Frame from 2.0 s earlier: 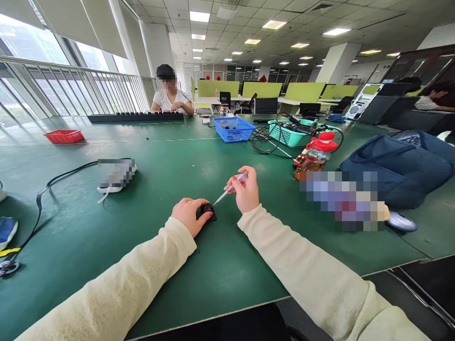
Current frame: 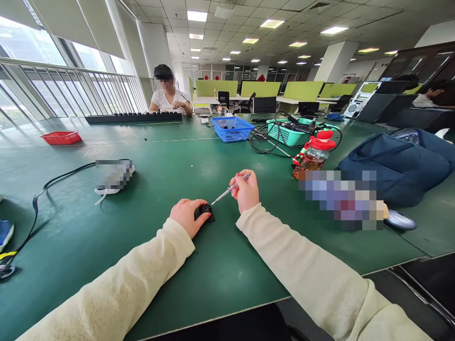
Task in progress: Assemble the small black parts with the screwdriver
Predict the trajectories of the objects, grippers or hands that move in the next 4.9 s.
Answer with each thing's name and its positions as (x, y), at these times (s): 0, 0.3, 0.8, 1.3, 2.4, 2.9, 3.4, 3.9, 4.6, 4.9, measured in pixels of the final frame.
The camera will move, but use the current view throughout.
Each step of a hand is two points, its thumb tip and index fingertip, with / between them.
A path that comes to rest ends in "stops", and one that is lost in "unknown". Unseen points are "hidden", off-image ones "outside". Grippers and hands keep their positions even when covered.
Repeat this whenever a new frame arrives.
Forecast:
clear-handled screwdriver: (231, 189) (229, 189) (229, 192) (229, 186) (216, 194) (224, 193) (222, 193) (221, 191) (227, 192) (219, 196)
small black pronged part: hidden hidden hidden (204, 202) hidden (213, 188) stops
left hand: (208, 212)/(206, 206) (208, 212)/(206, 205) (208, 213)/(206, 202) (209, 215)/(201, 190) (209, 223)/(210, 207) (203, 220)/(211, 204) (198, 219)/(211, 202) stops
right hand: (236, 171)/(241, 175) (232, 174)/(237, 177) (231, 177)/(238, 182) (238, 173)/(244, 177) (212, 190)/(208, 179) (225, 179)/(223, 173) (220, 185)/(217, 175) (222, 181)/(216, 175) (229, 175)/(230, 169) (218, 187)/(216, 182)

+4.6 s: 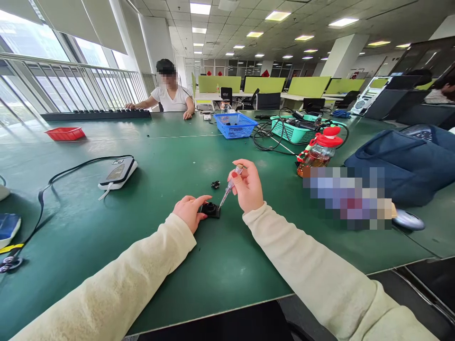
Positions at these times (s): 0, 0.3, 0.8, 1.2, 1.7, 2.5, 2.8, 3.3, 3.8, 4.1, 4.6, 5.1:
clear-handled screwdriver: (229, 189) (221, 193) (223, 191) (210, 199) (213, 195) (232, 176) (229, 174) (231, 178) (235, 188) (231, 191) stops
black square frame: (211, 212) (211, 212) (210, 210) (205, 211) (207, 209) (206, 196) (194, 204) hidden hidden hidden hidden hidden
black round-topped mount: (210, 208) (209, 208) (208, 207) (204, 209) (206, 207) (209, 207) (209, 207) (210, 207) (211, 211) (212, 212) (189, 219) (88, 210)
small black pronged part: (215, 185) (215, 185) (215, 185) (215, 185) (215, 185) (215, 185) (215, 185) (215, 185) (221, 209) (219, 213) (197, 222) (98, 207)
left hand: (200, 213)/(210, 198) (200, 214)/(209, 197) (201, 215)/(207, 196) (203, 217)/(207, 197) (203, 215)/(206, 199) (201, 203)/(202, 187) (190, 210)/(193, 200) (216, 214)/(214, 193) (216, 217)/(215, 202) (214, 214)/(215, 210) (188, 219)/(190, 217) (98, 207)/(91, 206)
right hand: (231, 172)/(232, 165) (220, 184)/(218, 179) (219, 181)/(221, 174) (206, 199)/(204, 193) (212, 191)/(207, 184) (234, 172)/(237, 169) (231, 174)/(230, 174) (235, 172)/(234, 170) (236, 174)/(236, 171) (231, 175)/(231, 173) (235, 174)/(235, 171) (232, 175)/(231, 172)

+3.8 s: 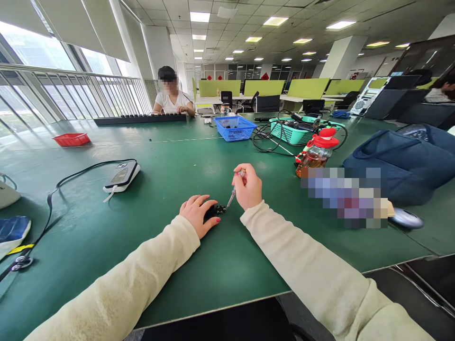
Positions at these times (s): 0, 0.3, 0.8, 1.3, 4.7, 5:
clear-handled screwdriver: (235, 189) (231, 193) (231, 192) (229, 194) stops
black round-topped mount: (212, 212) (213, 213) (191, 220) (94, 212) hidden hidden
small black pronged part: (220, 209) (219, 213) (198, 222) (104, 209) hidden hidden
left hand: (217, 218)/(216, 203) (215, 215)/(215, 211) (190, 220)/(192, 218) (105, 209)/(97, 207) (89, 215)/(98, 205) unknown
right hand: (236, 176)/(235, 173) (231, 177)/(231, 175) (234, 176)/(234, 172) (232, 176)/(231, 174) (228, 179)/(227, 177) (228, 180)/(227, 177)

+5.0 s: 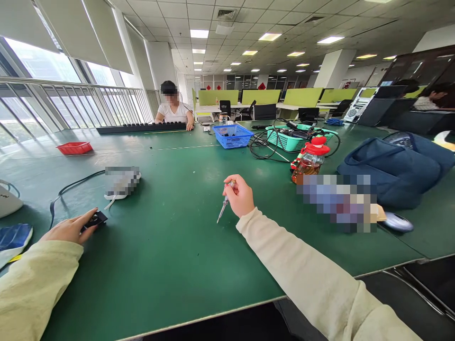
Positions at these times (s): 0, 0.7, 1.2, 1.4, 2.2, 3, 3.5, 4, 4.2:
clear-handled screwdriver: (225, 203) (226, 203) (224, 201) (225, 196) (230, 192) (230, 191) (228, 196) stops
black square module assembly: (94, 223) (97, 221) (130, 213) (182, 225) (208, 210) stops
right hand: (226, 187)/(225, 185) (225, 186)/(225, 184) (226, 184)/(227, 179) (227, 182)/(231, 176) (228, 180)/(237, 171) (222, 183)/(225, 187) (228, 181)/(230, 200) stops

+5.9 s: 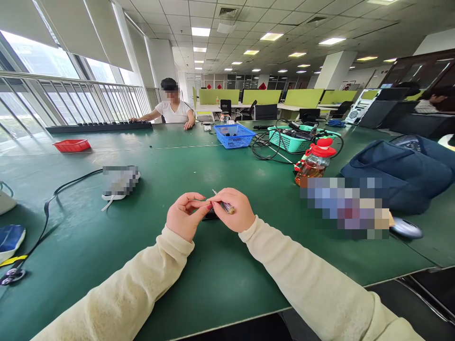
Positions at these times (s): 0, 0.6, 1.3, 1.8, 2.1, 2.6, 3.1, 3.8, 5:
clear-handled screwdriver: (224, 204) (225, 204) (224, 194) stops
left hand: (214, 204)/(201, 200) (208, 207)/(207, 206) (202, 206)/(204, 208) (200, 207)/(205, 208) (201, 208)/(203, 205) (197, 208)/(203, 205) (207, 214)/(204, 199) (209, 217)/(211, 205) (208, 217)/(211, 204)
right hand: (215, 201)/(208, 205) (216, 203)/(210, 206) (219, 197)/(216, 193) (220, 193)/(221, 189) (222, 191)/(226, 181) (220, 193)/(225, 179) (221, 192)/(225, 179) (219, 193)/(220, 180) (226, 189)/(224, 181)

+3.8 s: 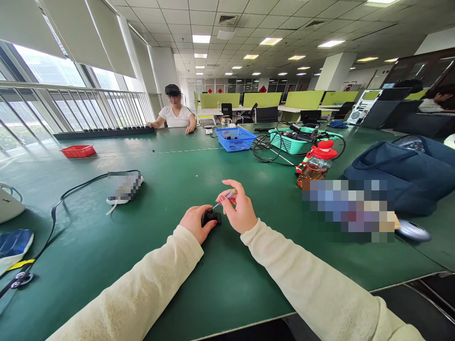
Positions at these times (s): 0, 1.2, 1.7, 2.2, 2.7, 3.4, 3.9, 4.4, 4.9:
clear-handled screwdriver: (225, 198) (228, 199) (229, 198) (229, 196) (222, 190) (210, 189) (215, 191) (215, 193) (210, 194)
right hand: (222, 197)/(222, 183) (228, 193)/(226, 184) (229, 191)/(228, 184) (232, 185)/(231, 182) (217, 178)/(223, 182) (204, 186)/(209, 183) (210, 185)/(217, 186) (212, 180)/(213, 181) (205, 182)/(198, 180)

